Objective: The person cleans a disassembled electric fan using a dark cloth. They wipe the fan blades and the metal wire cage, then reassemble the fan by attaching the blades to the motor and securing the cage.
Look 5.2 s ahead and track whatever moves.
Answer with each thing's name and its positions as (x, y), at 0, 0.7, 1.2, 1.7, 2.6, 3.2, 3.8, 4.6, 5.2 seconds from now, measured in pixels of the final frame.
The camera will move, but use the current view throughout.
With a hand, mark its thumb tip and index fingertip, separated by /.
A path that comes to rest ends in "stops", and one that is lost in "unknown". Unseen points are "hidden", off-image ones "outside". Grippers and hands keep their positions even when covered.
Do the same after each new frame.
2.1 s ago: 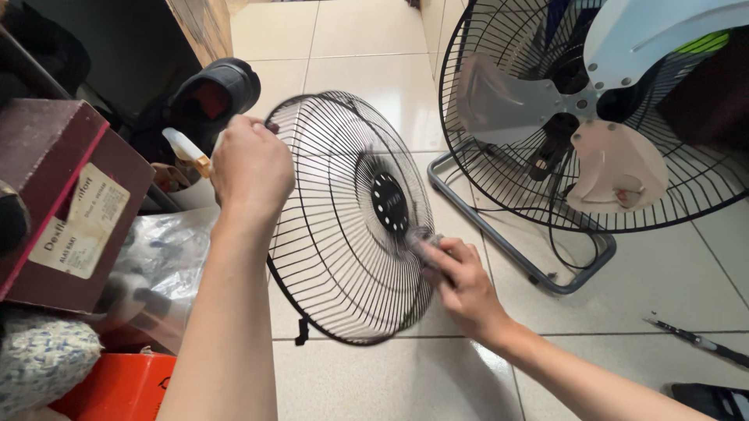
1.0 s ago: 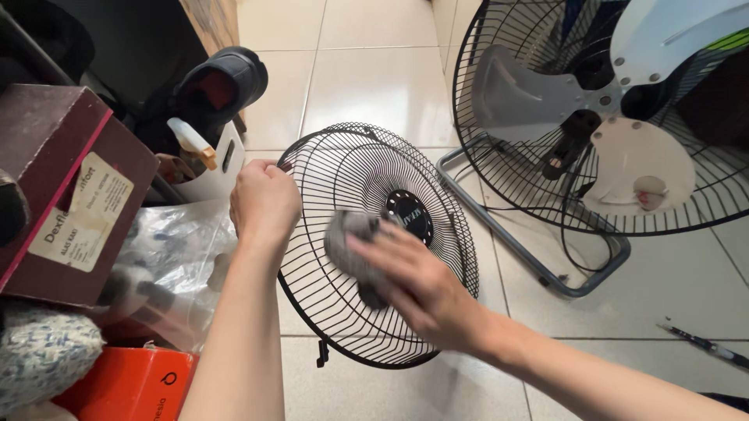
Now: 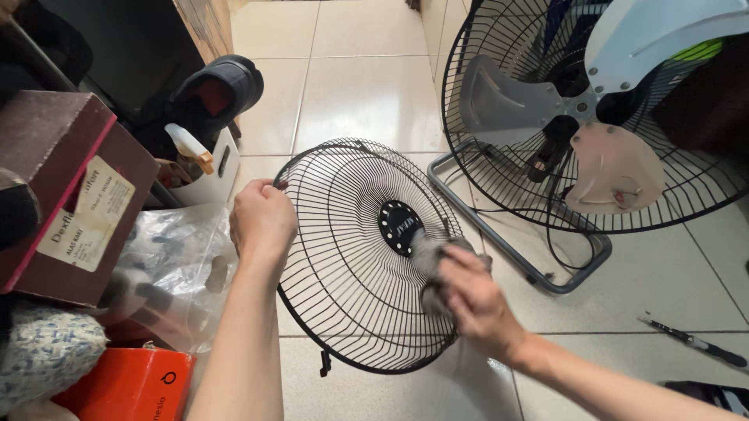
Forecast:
black wire front fan grille: (374, 251) (363, 260) (360, 265) (356, 261) (421, 299) stops
dark gray cloth: (438, 267) (415, 189) (393, 277) (410, 252) (450, 255) (476, 259) (436, 270) (446, 325) (437, 271)
left hand: (266, 190)/(276, 185) (256, 178)/(267, 177) (244, 191)/(253, 186) (241, 192)/(251, 187) (342, 303)/(327, 298) (393, 285)/(394, 256) (391, 286)/(392, 257) (391, 288)/(392, 257) (424, 279)/(417, 248)
right hand: (442, 285)/(422, 258) (427, 173)/(422, 159) (414, 306)/(393, 288) (436, 291)/(398, 260) (457, 279)/(445, 255) (489, 277)/(475, 265) (454, 296)/(434, 280) (497, 366)/(463, 350) (450, 312)/(438, 276)

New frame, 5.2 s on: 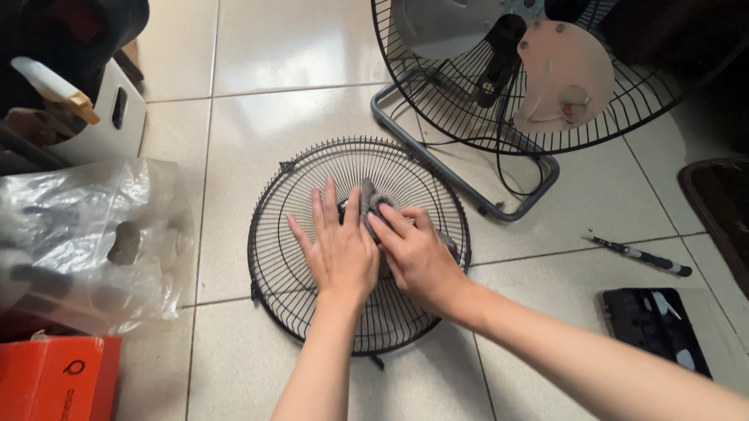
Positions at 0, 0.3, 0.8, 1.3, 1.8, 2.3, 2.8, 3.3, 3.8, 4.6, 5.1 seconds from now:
dark gray cloth: (374, 208) (453, 201) (378, 206) (410, 167) (402, 213) (421, 185) (357, 132) (387, 197) (448, 180) (390, 191) (335, 194)
left hand: (364, 220)/(355, 188) (373, 218)/(361, 188) (372, 227)/(363, 193) (362, 215)/(339, 186) (334, 217)/(307, 191) (355, 218)/(311, 198) (359, 220)/(325, 195) (353, 219)/(322, 195) (350, 225)/(322, 199) (396, 265)/(399, 241) (402, 270)/(397, 245)
right hand: (391, 251)/(375, 213) (480, 230)/(458, 198) (409, 230)/(392, 200) (423, 200)/(410, 176) (364, 267)/(347, 257) (367, 214)/(343, 198) (377, 136)/(361, 125) (396, 219)/(366, 203) (460, 206)/(459, 181) (357, 189)/(349, 185) (277, 231)/(249, 229)

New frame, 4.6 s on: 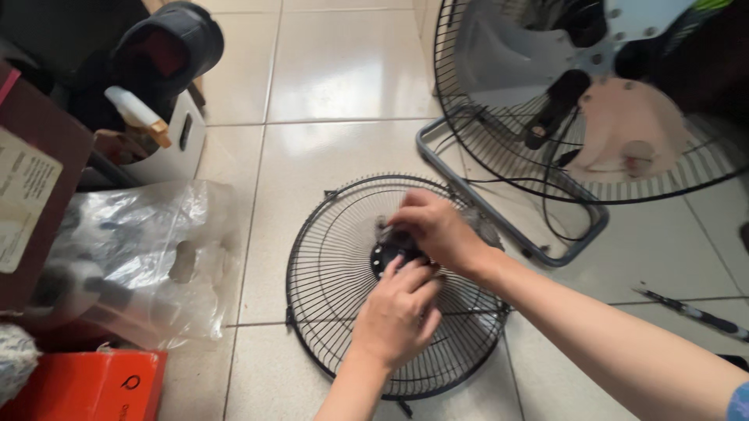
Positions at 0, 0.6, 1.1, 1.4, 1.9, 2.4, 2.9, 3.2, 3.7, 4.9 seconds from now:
black wire front fan grille: (398, 281) (394, 282) (396, 274) (393, 279) (394, 277) (398, 279) (413, 280) (409, 281) (396, 259) (357, 262)
dark gray cloth: (433, 228) (376, 226) (350, 216) (321, 205) (423, 247) (439, 261) (486, 263) (480, 342) (482, 230) (443, 230)
left hand: (434, 308)/(439, 282) (440, 313)/(435, 285) (448, 314)/(435, 299) (442, 309)/(431, 287) (423, 285)/(419, 273) (390, 285)/(401, 256) (387, 291)/(414, 253) (369, 290)/(392, 263) (343, 267)/(308, 245) (266, 236)/(277, 225)
right hand: (399, 222)/(392, 218) (315, 258)/(287, 253) (291, 255)/(276, 268) (351, 220)/(318, 216) (461, 274)/(428, 260) (482, 303)/(448, 284) (508, 325)/(477, 299) (440, 398)/(416, 386) (504, 250)/(501, 231) (413, 144)/(418, 183)

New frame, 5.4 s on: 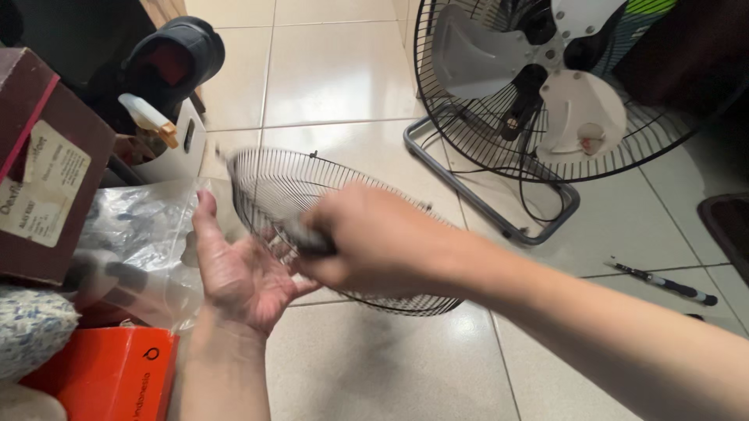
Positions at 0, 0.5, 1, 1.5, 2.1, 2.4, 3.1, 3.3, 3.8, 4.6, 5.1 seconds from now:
black wire front fan grille: (349, 234) (374, 240) (370, 237) (362, 223) (367, 228) (370, 236) (371, 237) (377, 241) (375, 238) (379, 243) (378, 244)
dark gray cloth: (302, 234) (423, 251) (379, 217) (353, 219) (340, 200) (367, 225) (361, 220) (359, 232) (361, 279) (377, 247) (378, 194)
left hand: (202, 197)/(293, 216) (288, 271)/(289, 260) (287, 277)/(283, 264) (289, 275)/(289, 268) (283, 280)/(271, 270) (283, 281)/(271, 274) (288, 285)/(245, 261) (289, 284)/(253, 253) (292, 281)/(244, 246) (384, 261)/(331, 230) (391, 270)/(331, 231)
right hand: (296, 273)/(323, 269) (404, 216)/(405, 203) (384, 225)/(380, 221) (356, 220)/(354, 215) (343, 200)/(346, 198) (313, 245)/(316, 240) (364, 235)/(366, 231) (375, 244)/(376, 236) (377, 285)/(373, 277) (396, 246)/(394, 237) (374, 210)/(372, 206)

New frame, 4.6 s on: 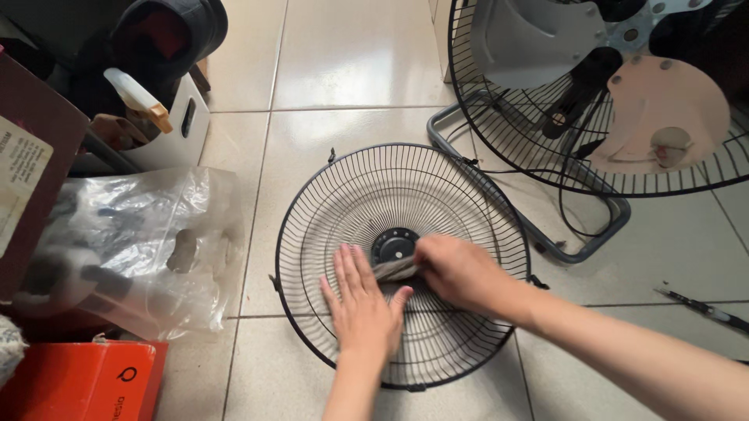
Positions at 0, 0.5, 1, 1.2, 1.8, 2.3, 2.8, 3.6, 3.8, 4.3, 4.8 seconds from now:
black wire front fan grille: (403, 262) (401, 264) (393, 272) (396, 271) (404, 284) (409, 285) (408, 277) (404, 281) (402, 280) (397, 287) (405, 278)
dark gray cloth: (400, 269) (405, 205) (391, 240) (437, 241) (417, 238) (419, 225) (352, 242) (473, 335) (479, 328) (412, 372) (461, 324)
left hand: (407, 283)/(349, 244) (415, 294)/(350, 246) (403, 302)/(335, 248) (400, 304)/(337, 248) (405, 315)/(343, 251) (405, 320)/(354, 254) (401, 317)/(368, 271) (405, 315)/(359, 259) (406, 314)/(359, 260) (371, 300)/(357, 261) (373, 303)/(361, 262)
right hand: (422, 270)/(421, 259) (399, 225)/(397, 220) (407, 251)/(406, 249) (381, 261)/(379, 257) (373, 239)/(368, 232) (364, 204)/(361, 203) (321, 285)/(306, 285) (458, 382)/(447, 382) (480, 345)/(486, 349) (355, 377)/(343, 358) (477, 320)/(479, 331)

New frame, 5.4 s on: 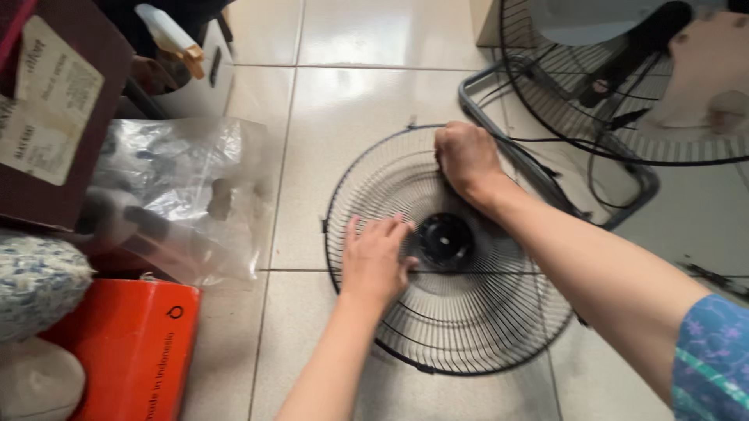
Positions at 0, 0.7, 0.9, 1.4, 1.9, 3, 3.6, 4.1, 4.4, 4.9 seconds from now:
black wire front fan grille: (451, 247) (445, 255) (458, 251) (448, 246) (459, 193) (579, 147) (711, 123) outside outside outside
dark gray cloth: (451, 175) (379, 235) (468, 230) (664, 302) stops
left hand: (412, 261)/(408, 223) (416, 276)/(405, 238) (515, 308)/(480, 262) (519, 347)/(543, 314) (555, 202)/(555, 215) outside outside outside outside unknown
right hand: (449, 143)/(442, 150) (380, 217)/(372, 205) (471, 197)/(449, 202) (677, 255)/(659, 255) (618, 196)/(605, 188) outside outside outside unknown

